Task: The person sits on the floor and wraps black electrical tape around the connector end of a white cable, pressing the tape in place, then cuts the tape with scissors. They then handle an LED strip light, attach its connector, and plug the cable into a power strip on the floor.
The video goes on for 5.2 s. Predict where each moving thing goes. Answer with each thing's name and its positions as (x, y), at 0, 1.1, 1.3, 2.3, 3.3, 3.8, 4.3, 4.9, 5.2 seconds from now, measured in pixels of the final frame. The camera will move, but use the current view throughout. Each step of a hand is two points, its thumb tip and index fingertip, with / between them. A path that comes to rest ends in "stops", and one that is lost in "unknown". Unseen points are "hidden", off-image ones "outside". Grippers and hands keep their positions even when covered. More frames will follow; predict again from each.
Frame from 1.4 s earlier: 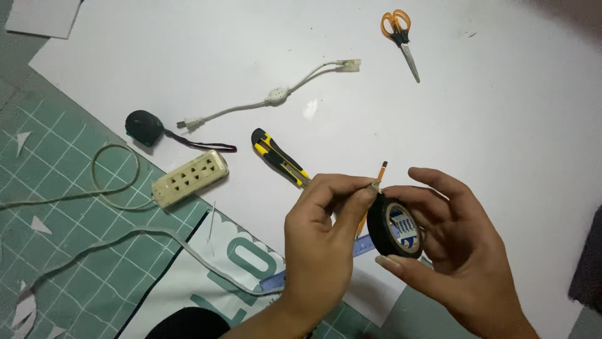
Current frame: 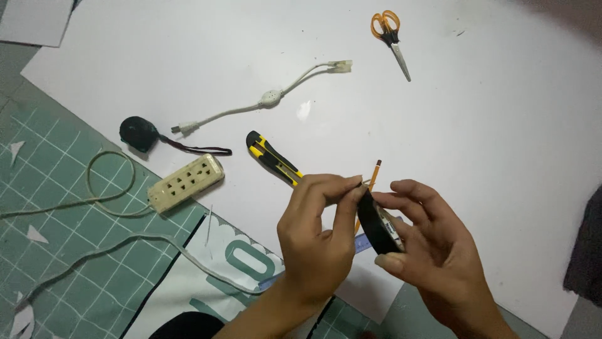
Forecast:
black electrical tape roll: (380, 226) (401, 221) (406, 228) (407, 236) (423, 240) (428, 244) (415, 249) (425, 255) (422, 254)
left hand: (358, 194)/(357, 182) (365, 209)/(379, 191) (371, 208)/(379, 196) (370, 218)/(385, 192) (362, 203)/(390, 197) (371, 207)/(383, 195) (372, 212)/(380, 199) (380, 226)/(377, 216) (382, 231)/(379, 214)
right hand: (386, 266)/(395, 185) (405, 265)/(420, 170) (405, 275)/(415, 168) (412, 287)/(412, 164) (437, 293)/(425, 163) (439, 299)/(428, 168) (422, 304)/(422, 182) (436, 313)/(427, 177) (434, 312)/(422, 173)

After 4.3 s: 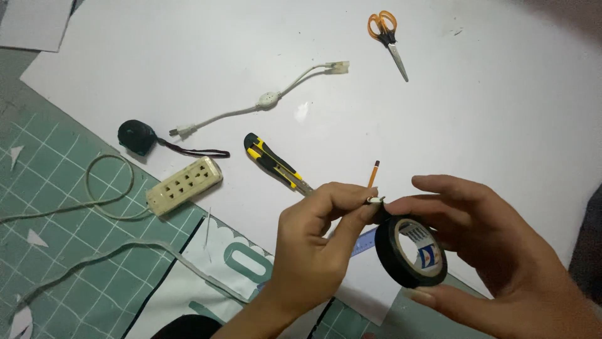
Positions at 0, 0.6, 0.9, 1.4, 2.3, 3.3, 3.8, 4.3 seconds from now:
black electrical tape roll: (412, 251) (422, 257) (419, 256) (408, 247) (403, 245) (395, 294) outside outside
long white LED strip cable: (186, 261) (184, 264) (183, 264) (185, 262) (188, 263) (194, 315) outside outside
left hand: (368, 214)/(375, 202) (376, 228)/(373, 218) (378, 233)/(374, 216) (372, 224)/(374, 201) (374, 216)/(377, 199) (361, 280)/(339, 265) (209, 264)/(212, 246) outside
right hand: (420, 306)/(418, 185) (434, 314)/(421, 180) (432, 314)/(417, 176) (428, 305)/(412, 177) (415, 297)/(408, 185) (360, 289)/(361, 275) outside/(434, 327) outside

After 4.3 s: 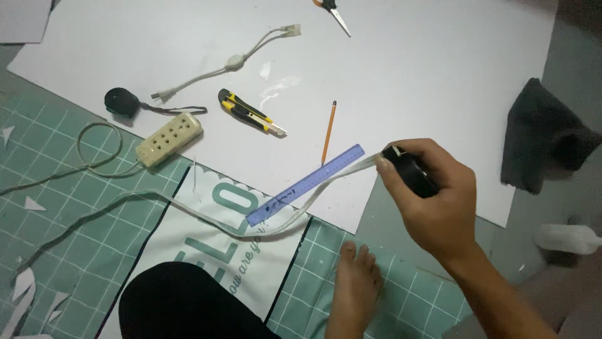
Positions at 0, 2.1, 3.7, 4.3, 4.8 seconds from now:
black electrical tape roll: (413, 173) (427, 246) (421, 251) (428, 245) (435, 246)
long white LED strip cable: (207, 220) (186, 222) (194, 222) stops
left hand: (372, 290)/(371, 273) (350, 241)/(370, 244) (351, 242)/(381, 236) (348, 239)/(381, 237) (346, 243)/(371, 236)
right hand: (381, 164)/(386, 152) (387, 225)/(396, 203) (386, 233)/(393, 214) (391, 227)/(400, 205) (399, 231)/(407, 206)

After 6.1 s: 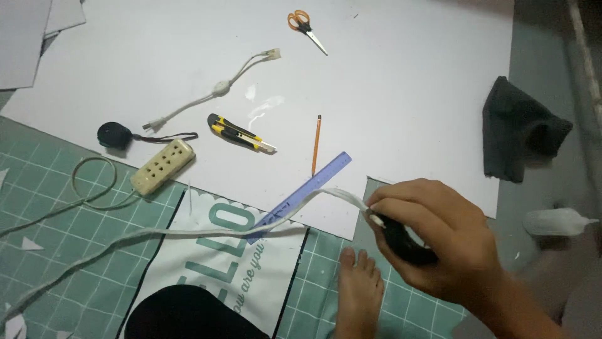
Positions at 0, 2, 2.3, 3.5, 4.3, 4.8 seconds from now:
black electrical tape roll: (407, 242) (523, 206) (481, 220) (438, 227) stops
long white LED strip cable: (199, 233) (277, 269) (219, 260) (233, 248) stops
left hand: (344, 253)/(364, 250) (349, 255)/(356, 246) (387, 280)/(382, 252) (369, 270)/(390, 234) (396, 251)/(401, 244) (374, 257)/(395, 238)
right hand: (372, 229)/(377, 208) (546, 225)/(527, 222) (494, 239)/(483, 249) (448, 256)/(425, 262) (447, 256)/(428, 264) (441, 254)/(430, 265)

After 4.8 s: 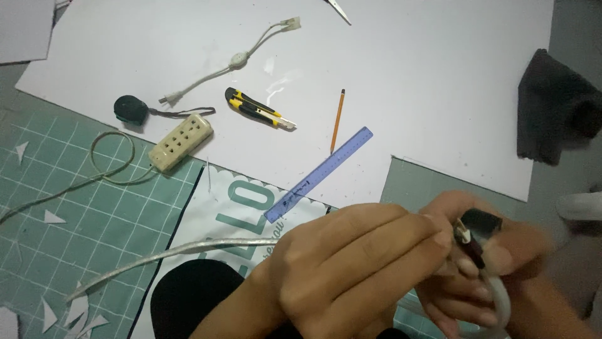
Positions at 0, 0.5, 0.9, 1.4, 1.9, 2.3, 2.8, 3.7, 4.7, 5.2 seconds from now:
black electrical tape roll: (482, 225) (476, 220) (482, 226) (475, 226) (470, 225) (468, 223) (466, 223) (462, 219) (464, 210) (459, 204)
left hand: (415, 259)/(442, 238) (408, 259)/(434, 231) (414, 255)/(422, 248) (414, 258)/(425, 249) (410, 260)/(421, 248) (412, 250)/(419, 243) (404, 252)/(418, 241) (401, 241)/(414, 229) (404, 268)/(386, 269) (412, 259)/(391, 256)
right hand: (487, 253)/(473, 264) (488, 247)/(458, 250) (478, 251)/(449, 259) (476, 251)/(449, 265) (469, 254)/(443, 268) (468, 250)/(444, 264) (466, 251)/(440, 264) (461, 246)/(433, 248) (464, 226)/(437, 236) (451, 221)/(429, 230)

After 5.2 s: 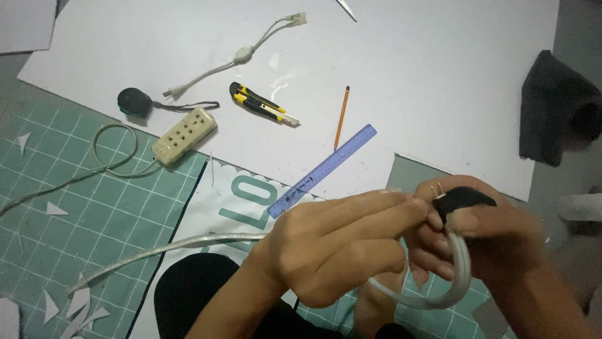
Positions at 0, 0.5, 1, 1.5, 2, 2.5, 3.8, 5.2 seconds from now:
black electrical tape roll: (468, 201) (462, 201) (458, 194) (475, 217) (433, 216) (408, 215) (402, 215) (420, 220)
left hand: (421, 255)/(400, 251) (422, 258)/(403, 250) (393, 187)/(395, 148) (416, 212)/(428, 172) (398, 196)/(407, 157) (381, 190)/(391, 174) (380, 169)/(389, 172) (381, 184)/(387, 183)
right hand: (459, 218)/(436, 227) (454, 216)/(431, 225) (418, 199)/(410, 184) (425, 236)/(426, 183) (406, 261)/(402, 183) (387, 264)/(393, 180) (383, 261)/(386, 182) (415, 268)/(397, 199)

